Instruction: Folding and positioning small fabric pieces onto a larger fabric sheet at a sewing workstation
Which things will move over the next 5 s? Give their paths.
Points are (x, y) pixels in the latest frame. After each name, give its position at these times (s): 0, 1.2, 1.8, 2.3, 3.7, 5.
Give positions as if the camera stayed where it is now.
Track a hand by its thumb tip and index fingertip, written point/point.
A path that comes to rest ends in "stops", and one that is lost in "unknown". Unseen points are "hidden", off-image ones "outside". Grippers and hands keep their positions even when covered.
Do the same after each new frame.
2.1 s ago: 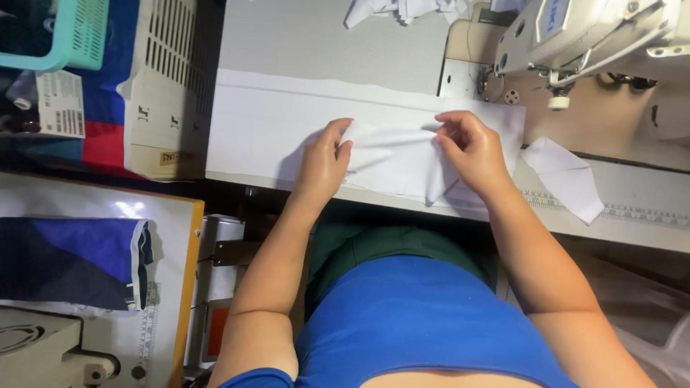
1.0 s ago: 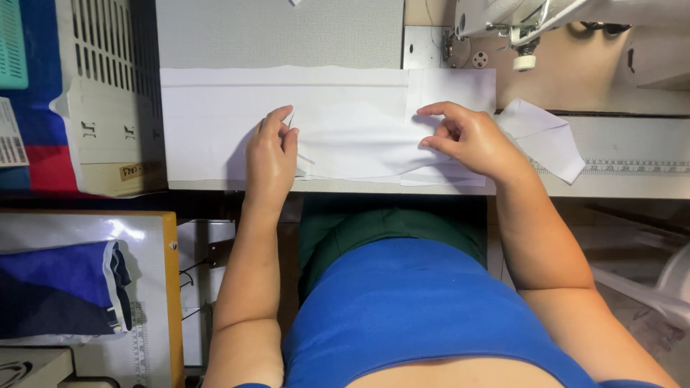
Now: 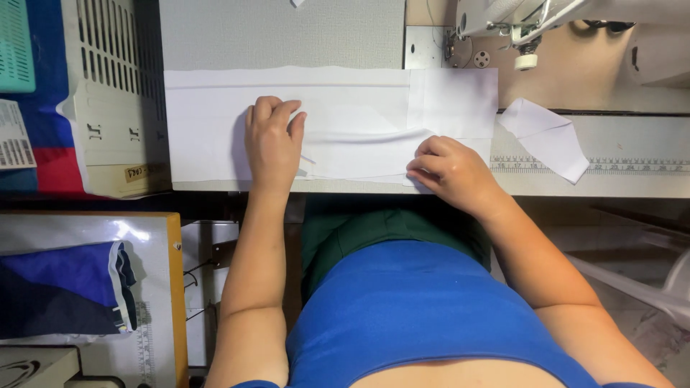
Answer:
white fabric piece with slanted stripe: (361, 142) (362, 157) stops
small angular white fabric piece: (547, 138) (547, 138) (547, 138) (547, 138) (482, 143) (356, 148)
left hand: (300, 115)/(296, 107) (408, 88)/(409, 79) (413, 79)/(415, 78) (417, 75)/(419, 74) (346, 116)/(331, 80) (314, 124)/(325, 121)
right hand: (411, 172)/(415, 169) (509, 90)/(506, 82) (492, 95)/(499, 84) (482, 89)/(486, 82) (499, 134)/(508, 112) (391, 133)/(388, 132)

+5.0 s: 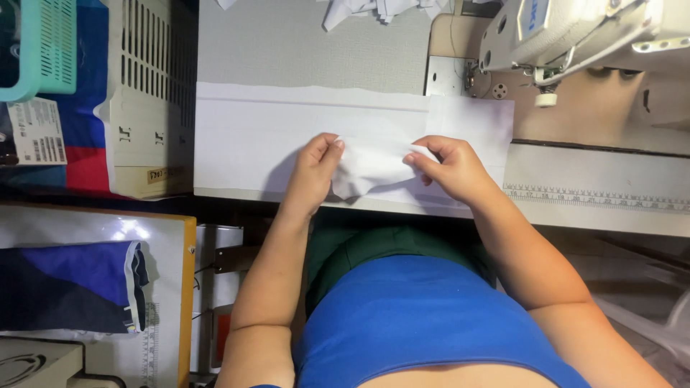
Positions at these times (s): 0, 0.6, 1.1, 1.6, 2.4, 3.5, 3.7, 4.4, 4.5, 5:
small angular white fabric piece: (372, 167) (356, 117) (358, 119) (381, 132) stops
small plain white fabric piece: hidden hidden hidden hidden hidden hidden outside outside outside (475, 202)
left hand: (338, 144)/(348, 142) (321, 112)/(308, 83) (321, 113)/(307, 81) (303, 36)/(293, 8) outside outside outside outside outside (437, 204)/(445, 188)
right hand: (411, 158)/(408, 156) (397, 123)/(396, 115) (401, 127)/(401, 116) (410, 130)/(414, 105) (444, 146)/(437, 135) (478, 185)/(469, 176) (489, 196)/(483, 185) (505, 173)/(496, 165) (507, 156)/(501, 143) (447, 195)/(444, 181)

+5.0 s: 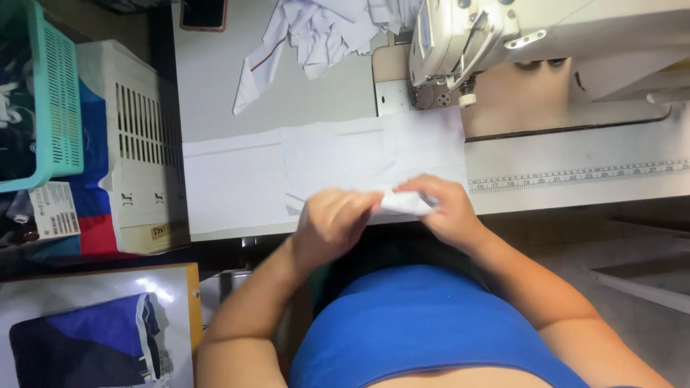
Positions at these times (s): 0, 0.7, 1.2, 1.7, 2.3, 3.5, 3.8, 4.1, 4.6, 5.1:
small plain white fabric piece: (401, 203) (426, 229) (409, 201) (354, 162) (337, 149) (370, 147) stops
white fabric piece with one short stripe: hidden hidden hidden hidden hidden outside outside (351, 111) (414, 198) (452, 201)
left hand: (377, 211)/(382, 196) (393, 221)/(409, 196) (361, 208)/(375, 200) (338, 148)/(334, 145) (327, 141)/(314, 126) outside outside (346, 74)/(353, 68) (402, 181)/(406, 183) (429, 180)/(442, 189)
right hand: (404, 203)/(398, 191) (410, 218)/(408, 211) (422, 207)/(419, 199) (402, 140)/(408, 149) (380, 133)/(393, 132) (451, 175)/(449, 166) (446, 168)/(441, 163) (408, 149)/(410, 117) (433, 178)/(435, 180) (482, 168)/(479, 163)

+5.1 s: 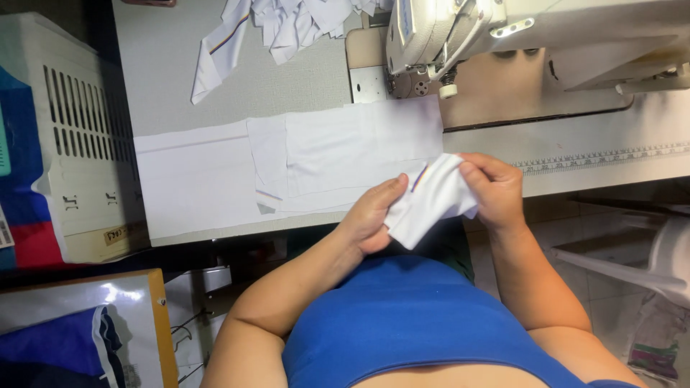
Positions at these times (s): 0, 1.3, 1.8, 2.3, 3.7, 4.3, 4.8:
white fabric piece with one short stripe: (431, 199) (346, 159) (341, 168) (341, 167) (341, 167) (346, 165) (361, 167)
white fabric piece with two short stripes: hidden (529, 156) (529, 156) (529, 156) (429, 227) (441, 222) (425, 230)
left hand: (408, 177)/(420, 186) (289, 170)/(289, 147) (306, 177)/(301, 149) (303, 177)/(294, 146) (393, 208)/(399, 197) (363, 130)/(365, 129) (416, 234)/(422, 208)
right hand: (460, 164)/(458, 159) (387, 153)/(395, 120) (383, 170)/(376, 146) (391, 170)/(389, 142) (450, 221)/(447, 222) (457, 220)/(453, 225) (440, 225)/(432, 228)

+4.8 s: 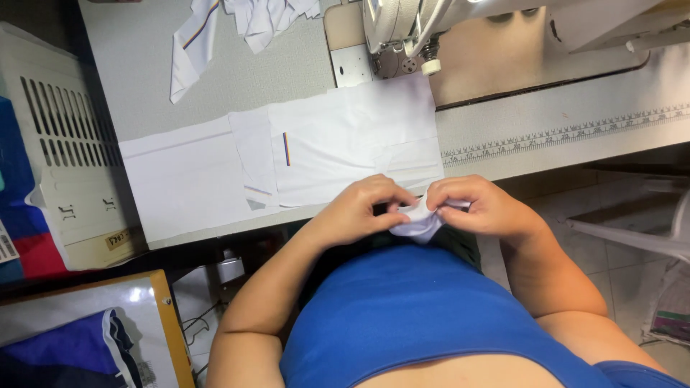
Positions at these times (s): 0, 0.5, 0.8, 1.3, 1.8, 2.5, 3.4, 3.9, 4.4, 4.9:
white fabric piece with two short stripes: (418, 219) (406, 209) (407, 187) (402, 182) (381, 181) (407, 151) (396, 119) (380, 134) (394, 151) (395, 147)
left hand: (410, 222)/(415, 195) (399, 193)/(403, 186) (391, 182)/(393, 176) (361, 189)/(362, 182) (362, 185)/(362, 168) (380, 120)/(381, 101) (343, 94)/(348, 72) (342, 117)/(338, 91) (344, 135)/(342, 116) (356, 115)/(362, 102)
right hand: (437, 210)/(429, 214) (439, 199)/(426, 193) (427, 193)/(416, 154) (411, 161)/(417, 151) (407, 163)/(407, 128) (434, 169)/(433, 131) (432, 115)/(447, 68) (427, 133)/(433, 95) (438, 141)/(446, 118) (430, 135)/(425, 116)

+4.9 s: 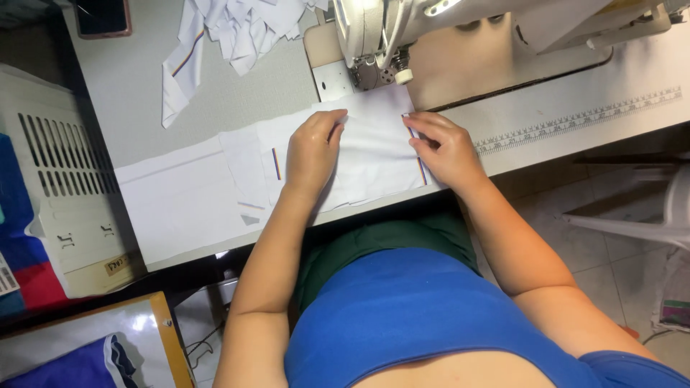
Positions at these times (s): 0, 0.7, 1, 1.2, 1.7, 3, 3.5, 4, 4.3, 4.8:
large white fabric sheet with long stripe: (272, 176) (272, 176) (272, 176) (272, 176) (272, 176) (302, 163) (319, 159) (319, 158) (324, 155) (333, 156)
left hand: (339, 124)/(344, 111) (383, 159)/(379, 128) (395, 175)/(388, 131) (386, 170)/(370, 124) (288, 156)/(245, 125) (232, 181)/(229, 153) (243, 193)/(237, 166) (264, 200)/(252, 173) (274, 200)/(261, 171) (383, 138)/(387, 118)
right hand: (411, 139)/(404, 121) (431, 127)/(428, 105) (419, 130)/(415, 111) (385, 147)/(375, 121) (383, 154)/(379, 109) (315, 156)/(311, 123) (336, 155)/(326, 138) (371, 146)/(367, 154) (419, 145)/(409, 150) (432, 151)/(423, 151)

